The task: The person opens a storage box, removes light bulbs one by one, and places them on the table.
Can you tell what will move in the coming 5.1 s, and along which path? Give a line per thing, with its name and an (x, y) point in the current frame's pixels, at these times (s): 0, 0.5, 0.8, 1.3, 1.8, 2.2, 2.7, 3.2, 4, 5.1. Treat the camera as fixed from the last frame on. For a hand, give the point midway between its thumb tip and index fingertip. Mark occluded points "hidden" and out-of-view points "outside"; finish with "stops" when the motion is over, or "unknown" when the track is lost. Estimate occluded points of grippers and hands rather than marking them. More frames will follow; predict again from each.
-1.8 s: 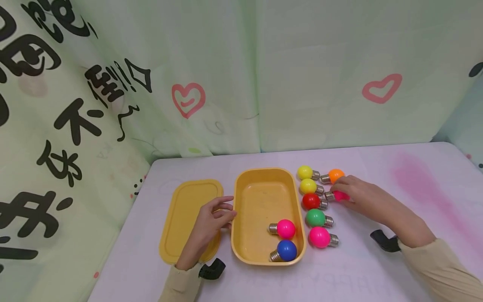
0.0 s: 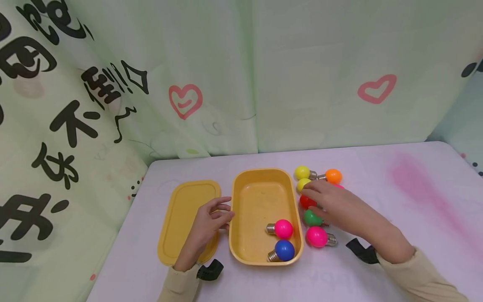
pink light bulb: (281, 229) (281, 229) (281, 229) (281, 229) (278, 229) (276, 228) (282, 221) (295, 217) (323, 210) (341, 211)
right hand: (310, 204) (298, 213) (290, 216) (283, 224) (280, 230) (279, 230) (287, 226) (298, 223) (325, 217) (341, 217)

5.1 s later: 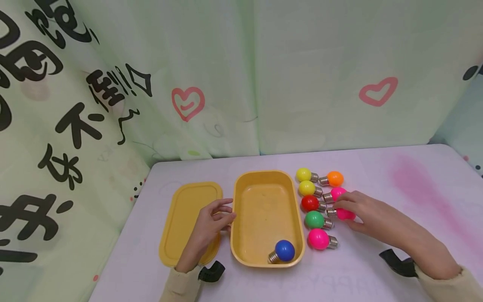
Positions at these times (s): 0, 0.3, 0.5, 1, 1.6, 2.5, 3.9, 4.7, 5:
blue light bulb: (283, 252) (283, 252) (283, 252) (283, 252) (283, 252) (283, 252) (276, 247) (286, 235) (292, 230)
right hand: (342, 219) (343, 219) (342, 220) (341, 219) (332, 217) (302, 226) (280, 249) (293, 237) (299, 234)

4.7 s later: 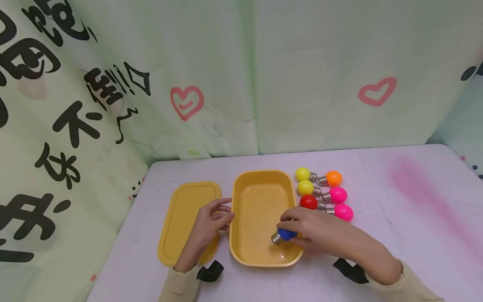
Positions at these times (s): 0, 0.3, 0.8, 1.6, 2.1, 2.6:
blue light bulb: (285, 234) (291, 230) (305, 224) (334, 224) (350, 229) (352, 232)
right hand: (292, 237) (298, 233) (311, 229) (336, 228) (352, 234) (355, 236)

